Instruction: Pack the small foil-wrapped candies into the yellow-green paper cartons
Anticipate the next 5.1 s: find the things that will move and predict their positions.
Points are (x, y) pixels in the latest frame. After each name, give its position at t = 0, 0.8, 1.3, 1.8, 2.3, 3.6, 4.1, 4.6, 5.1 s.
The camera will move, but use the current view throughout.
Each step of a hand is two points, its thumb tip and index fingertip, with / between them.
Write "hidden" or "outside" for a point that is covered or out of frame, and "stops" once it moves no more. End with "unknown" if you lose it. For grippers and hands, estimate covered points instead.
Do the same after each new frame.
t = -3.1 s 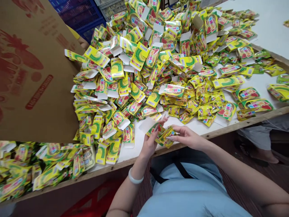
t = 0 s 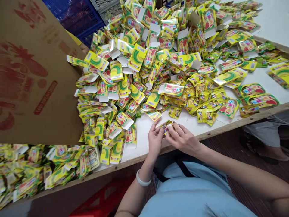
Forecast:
yellow-green paper carton: (147, 108) (147, 108) (155, 105) (140, 129) (146, 127) hidden (235, 92) (242, 92) (239, 92)
bunch of foil-wrapped candies: (165, 126) (183, 123) (194, 107) (162, 101) (166, 105) hidden hidden hidden hidden
right hand: (169, 135)/(165, 133) (183, 127)/(179, 127) (189, 109)/(189, 108) (152, 106)/(155, 106) (157, 112)/(161, 110) unknown

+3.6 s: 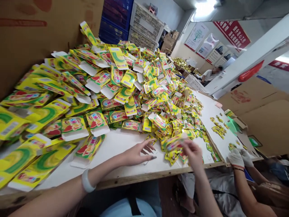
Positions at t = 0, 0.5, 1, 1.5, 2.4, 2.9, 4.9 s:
left hand: (153, 159)/(156, 141) (146, 144)/(149, 138) (145, 143)/(147, 136) (142, 148)/(147, 139) (135, 136)/(139, 131) (112, 112)/(111, 108) (113, 123)/(115, 122)

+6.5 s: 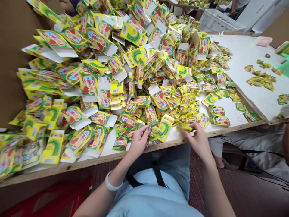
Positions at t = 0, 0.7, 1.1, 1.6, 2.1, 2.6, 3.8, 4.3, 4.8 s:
yellow-green paper carton: (164, 128) (164, 128) (164, 128) (164, 128) (166, 124) (160, 138) (161, 156) (168, 141) (227, 93)
bunch of foil-wrapped candies: (186, 128) (161, 137) (161, 137) (179, 136) (186, 136) (190, 126) (169, 141) hidden hidden
left hand: (154, 127)/(154, 127) (154, 127)/(158, 137) (162, 133)/(164, 133) (155, 135)/(159, 126) (171, 132)/(164, 116) (173, 143)/(169, 137) (177, 164)/(172, 152) (178, 154)/(174, 123) (150, 146)/(153, 138)
right hand: (183, 129)/(188, 130) (174, 139)/(169, 139) (172, 145)/(164, 146) (173, 140)/(174, 141) (184, 139)/(183, 136) (189, 130)/(190, 124) (175, 143)/(173, 142) (174, 147)/(170, 148) (212, 110)/(215, 107)

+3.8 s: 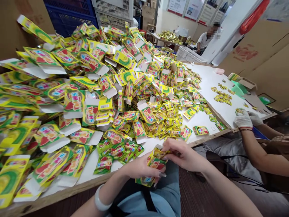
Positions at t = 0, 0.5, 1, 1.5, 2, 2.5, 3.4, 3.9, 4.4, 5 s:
yellow-green paper carton: (152, 169) (158, 154) (199, 111) (199, 111) (199, 111) hidden hidden hidden hidden hidden
yellow-green paper carton: (147, 115) (147, 115) (147, 115) (147, 115) (147, 115) (147, 115) (147, 115) (153, 118) (152, 132) (153, 148)
bunch of foil-wrapped candies: hidden hidden hidden (162, 132) (173, 138) (157, 143) (153, 153) (168, 147) (177, 134) (164, 142)
left hand: (167, 178)/(162, 167) (168, 168)/(163, 137) (140, 163)/(143, 154) (131, 153)/(130, 146) (121, 161)/(120, 146) (138, 146)/(137, 156) (149, 161)/(149, 139) (156, 122)/(149, 110) (161, 142)/(160, 141) (162, 158)/(164, 150)
right hand: (165, 157)/(162, 155) (163, 161)/(160, 163) (193, 123)/(195, 121) (161, 124)/(165, 129) (177, 133)/(181, 131) (163, 143)/(164, 137) (154, 157)/(151, 155) (168, 145)/(168, 145) (178, 133)/(179, 131) (165, 147)/(158, 145)

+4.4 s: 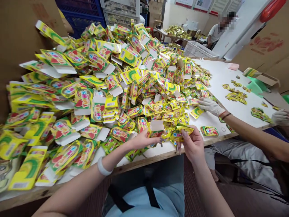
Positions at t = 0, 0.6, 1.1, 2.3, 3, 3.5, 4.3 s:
yellow-green paper carton: (155, 130) (155, 146) (159, 163) (200, 117) (200, 117) hidden hidden
bunch of foil-wrapped candies: (182, 133) (167, 141) hidden hidden hidden hidden hidden
bunch of foil-wrapped candies: hidden hidden hidden hidden (160, 138) (151, 149) (166, 150)
left hand: (164, 140)/(164, 139) (165, 156)/(167, 149) (167, 177)/(169, 166) (133, 149)/(128, 144) (133, 145)/(134, 141) (147, 143)/(152, 149) (148, 147)/(158, 141)
right hand: (182, 132)/(184, 130) (168, 145)/(162, 143) (172, 161)/(169, 166) (185, 131)/(192, 128) (164, 145)/(163, 141) (161, 156)/(152, 155) (165, 152)/(163, 152)

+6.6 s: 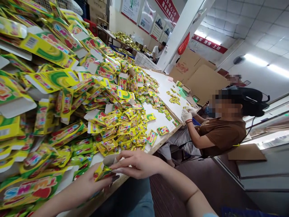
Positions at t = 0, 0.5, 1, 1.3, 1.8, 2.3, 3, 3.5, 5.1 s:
yellow-green paper carton: (103, 171) (112, 168) (157, 124) (157, 124) (157, 124) (157, 124) (157, 124) hidden hidden
yellow-green paper carton: (71, 139) (71, 139) (71, 139) (71, 139) (71, 139) (71, 139) (94, 144) (98, 147) (159, 127)
bunch of green foil-wrapped candies: hidden hidden (82, 190) (83, 185) (124, 161) (113, 154) (122, 155) (108, 173) hidden
left hand: (116, 176)/(115, 174) (121, 181)/(124, 151) (76, 153)/(82, 149) (80, 152)/(86, 149) (112, 151)/(113, 148) (114, 154)/(115, 150) (99, 148)/(106, 140) (110, 151)/(116, 143) (75, 174)/(79, 161)
right hand: (118, 173)/(110, 174) (109, 173)/(111, 174) (126, 159)/(124, 153) (89, 185)/(96, 177) (131, 159)/(136, 153) (120, 153)/(128, 143) (128, 150)/(128, 149) (122, 162)/(122, 158) (132, 147)/(132, 138)

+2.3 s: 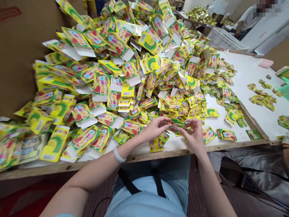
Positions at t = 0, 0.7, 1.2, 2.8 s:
yellow-green paper carton: (149, 103) (161, 112) (164, 115) (227, 122)
bunch of green foil-wrapped candies: (177, 125) (182, 129) (174, 136) hidden
left hand: (173, 127)/(173, 124) (163, 116)/(168, 113) (173, 122)/(176, 118) (147, 126)/(149, 120)
right hand: (178, 128)/(184, 123) (184, 129)/(182, 128) (179, 135)/(178, 132) (186, 128)/(188, 121)

